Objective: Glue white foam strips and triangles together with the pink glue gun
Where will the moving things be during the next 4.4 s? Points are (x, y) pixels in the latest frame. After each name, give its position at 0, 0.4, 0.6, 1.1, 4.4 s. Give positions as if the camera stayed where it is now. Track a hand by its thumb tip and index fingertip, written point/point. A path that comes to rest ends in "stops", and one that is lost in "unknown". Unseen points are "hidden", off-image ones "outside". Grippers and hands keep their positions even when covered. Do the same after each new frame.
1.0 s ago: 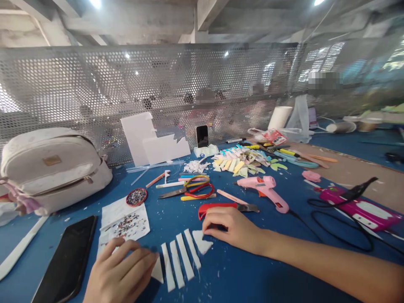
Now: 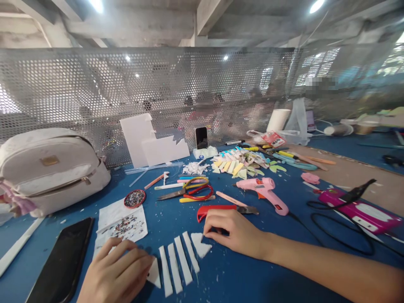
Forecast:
left hand: (144, 258)/(152, 260) (140, 257)/(149, 258) (139, 257)/(149, 262) (141, 257)/(146, 268) (143, 255)/(147, 264)
right hand: (206, 233)/(207, 239) (205, 232)/(207, 238) (206, 233)/(207, 239) (206, 234)/(207, 239) (197, 274)/(185, 255)

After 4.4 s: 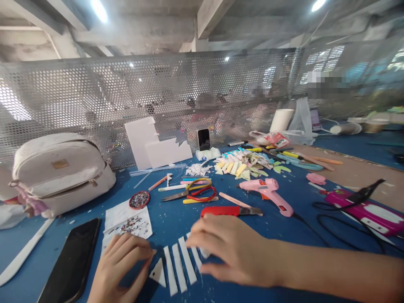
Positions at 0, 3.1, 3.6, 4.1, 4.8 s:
white foam tail triangle: (205, 252) (204, 244) stops
right hand: (201, 273)/(189, 255) (204, 235)/(206, 239) stops

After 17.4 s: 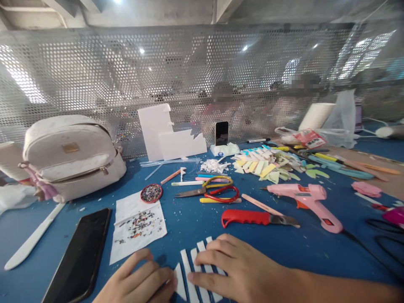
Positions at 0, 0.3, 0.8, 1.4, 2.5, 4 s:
white foam strip: (216, 258) (216, 262) hidden hidden (219, 268) (215, 266)
right hand: (216, 301)/(190, 280) outside/(190, 279) outside/(179, 246) outside/(175, 244) outside/(190, 233) (230, 263)/(227, 258)

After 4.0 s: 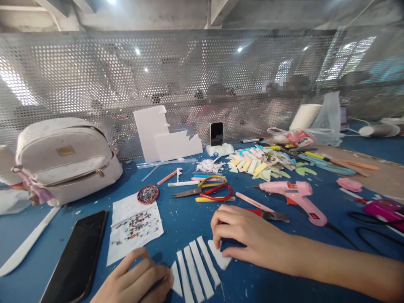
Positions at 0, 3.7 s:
left hand: (159, 290)/(174, 282) (153, 301)/(171, 283)
right hand: (223, 258)/(220, 252) (192, 228)/(188, 233)

